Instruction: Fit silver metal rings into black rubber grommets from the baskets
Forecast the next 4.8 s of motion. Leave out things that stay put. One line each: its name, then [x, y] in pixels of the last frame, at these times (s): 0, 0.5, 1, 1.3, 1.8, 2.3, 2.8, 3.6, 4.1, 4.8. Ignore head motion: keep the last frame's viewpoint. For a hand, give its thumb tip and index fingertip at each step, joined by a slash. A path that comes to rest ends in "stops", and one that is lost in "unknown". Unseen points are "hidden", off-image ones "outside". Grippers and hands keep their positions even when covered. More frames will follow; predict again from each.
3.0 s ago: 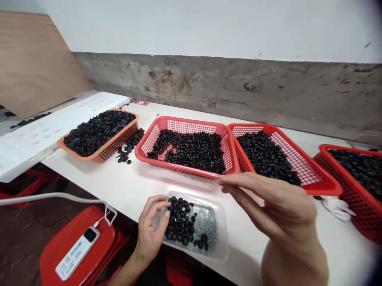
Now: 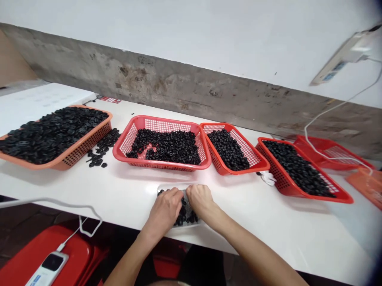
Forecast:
black rubber grommet: hidden hidden hidden hidden hidden hidden [186, 191] [191, 154] [183, 154] [184, 154]
small silver metal ring: hidden hidden [190, 201] [190, 200] hidden hidden hidden [194, 153] hidden hidden
left hand: [176, 199]/[182, 203] [176, 197]/[184, 197] [185, 204]/[196, 198] [185, 202]/[192, 200] [182, 198]/[188, 202] [180, 197]/[184, 200] [186, 191]/[189, 194] [192, 155]/[190, 150] [186, 159]/[187, 149] [187, 155]/[181, 147]

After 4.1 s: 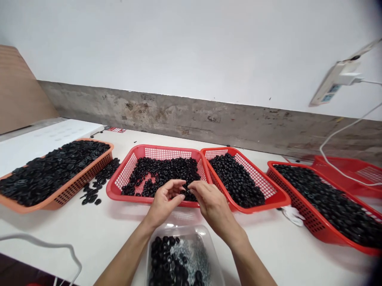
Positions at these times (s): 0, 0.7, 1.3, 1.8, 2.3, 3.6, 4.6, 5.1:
black rubber grommet: [181, 190] [182, 190] [183, 191] [181, 191] [184, 198] hidden hidden hidden
left hand: [184, 196]/[185, 183] [184, 193]/[179, 181] [182, 191]/[181, 188] [181, 193]/[179, 191] [185, 196]/[186, 196] [185, 197]/[183, 179] [184, 194]/[181, 178] [184, 194]/[187, 196]
right hand: [192, 190]/[188, 190] [193, 197]/[176, 188] [186, 229]/[187, 242] [178, 240]/[175, 248] [196, 202]/[189, 199] [194, 193]/[186, 192] [187, 197]/[180, 186] [188, 199]/[180, 188]

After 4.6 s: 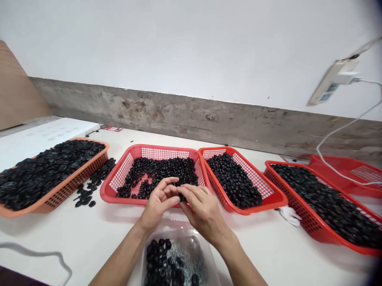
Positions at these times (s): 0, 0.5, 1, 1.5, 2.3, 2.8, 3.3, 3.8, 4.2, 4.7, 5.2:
left hand: [180, 197]/[178, 180] [180, 197]/[183, 198] [179, 198]/[180, 199] [182, 201]/[183, 203] [185, 202]/[189, 204] [185, 199]/[191, 200] [183, 199]/[187, 200] [182, 199]/[188, 201] [185, 201]/[190, 201] [182, 198]/[186, 198] [182, 198]/[186, 198]

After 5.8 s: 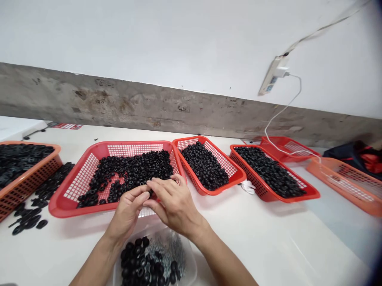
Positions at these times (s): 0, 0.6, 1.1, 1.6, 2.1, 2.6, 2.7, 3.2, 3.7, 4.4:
black rubber grommet: [151, 194] [151, 197] [155, 195] [154, 198] [153, 201] [158, 223] [158, 232] [155, 246] [153, 262] hidden
left hand: [151, 192]/[155, 187] [152, 194]/[156, 190] [154, 193]/[160, 190] [154, 193]/[163, 193] [150, 197]/[153, 208] [158, 222]/[169, 212] [158, 229]/[169, 219] [160, 246]/[167, 240] [152, 262]/[162, 246] outside/[170, 282]
right hand: [148, 198]/[147, 184] [149, 197]/[148, 187] [151, 195]/[150, 186] [150, 197]/[146, 188] [149, 203]/[142, 193] [157, 224]/[146, 211] [156, 232]/[145, 216] [155, 253]/[148, 233] [150, 266]/[145, 244] outside/[147, 280]

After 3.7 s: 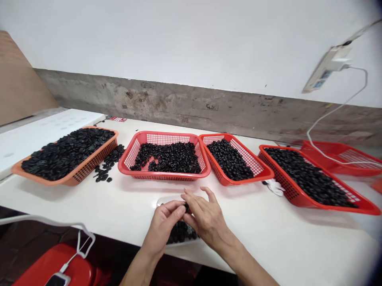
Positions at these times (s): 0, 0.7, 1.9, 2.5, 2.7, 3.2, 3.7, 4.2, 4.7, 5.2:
left hand: [187, 206]/[192, 201] [189, 228]/[198, 224] [155, 208]/[158, 204] [157, 211]/[160, 204] [158, 211]/[162, 203] [170, 195]/[176, 194] [191, 189]/[195, 190] [191, 196]/[196, 192] [187, 197]/[190, 197] [191, 200]/[194, 198]
right hand: [185, 209]/[182, 196] [184, 237]/[182, 218] [241, 236]/[237, 230] [238, 242]/[234, 232] [237, 240]/[233, 230] [210, 207]/[204, 205] [197, 210]/[189, 207] [192, 193]/[190, 198] [205, 223]/[199, 230] [200, 205]/[202, 208]

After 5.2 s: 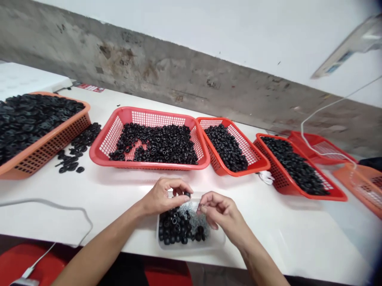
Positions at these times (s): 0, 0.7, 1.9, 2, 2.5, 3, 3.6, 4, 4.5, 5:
black rubber grommet: [187, 195] [188, 194] hidden hidden [186, 192] [185, 191] [184, 189] [183, 187] stops
black rubber grommet: hidden hidden hidden hidden [192, 189] [191, 189] [190, 188] [190, 187] [185, 186] [183, 185]
small silver metal ring: [199, 208] [191, 196] hidden hidden hidden hidden hidden hidden hidden hidden
left hand: [189, 199]/[192, 196] [189, 196]/[195, 185] [186, 185]/[184, 183] [186, 184]/[184, 184] [187, 189]/[186, 190] [186, 190]/[185, 193] [187, 192]/[186, 192] [187, 190]/[190, 182] [186, 190]/[189, 173] [184, 188]/[189, 173]
right hand: [200, 206]/[200, 206] [193, 196]/[192, 197] [188, 204]/[185, 210] [188, 207]/[186, 210] [194, 194]/[192, 189] [194, 197]/[185, 181] [191, 193]/[182, 181] [198, 186]/[189, 181] [193, 188]/[182, 181] [185, 192]/[181, 178]

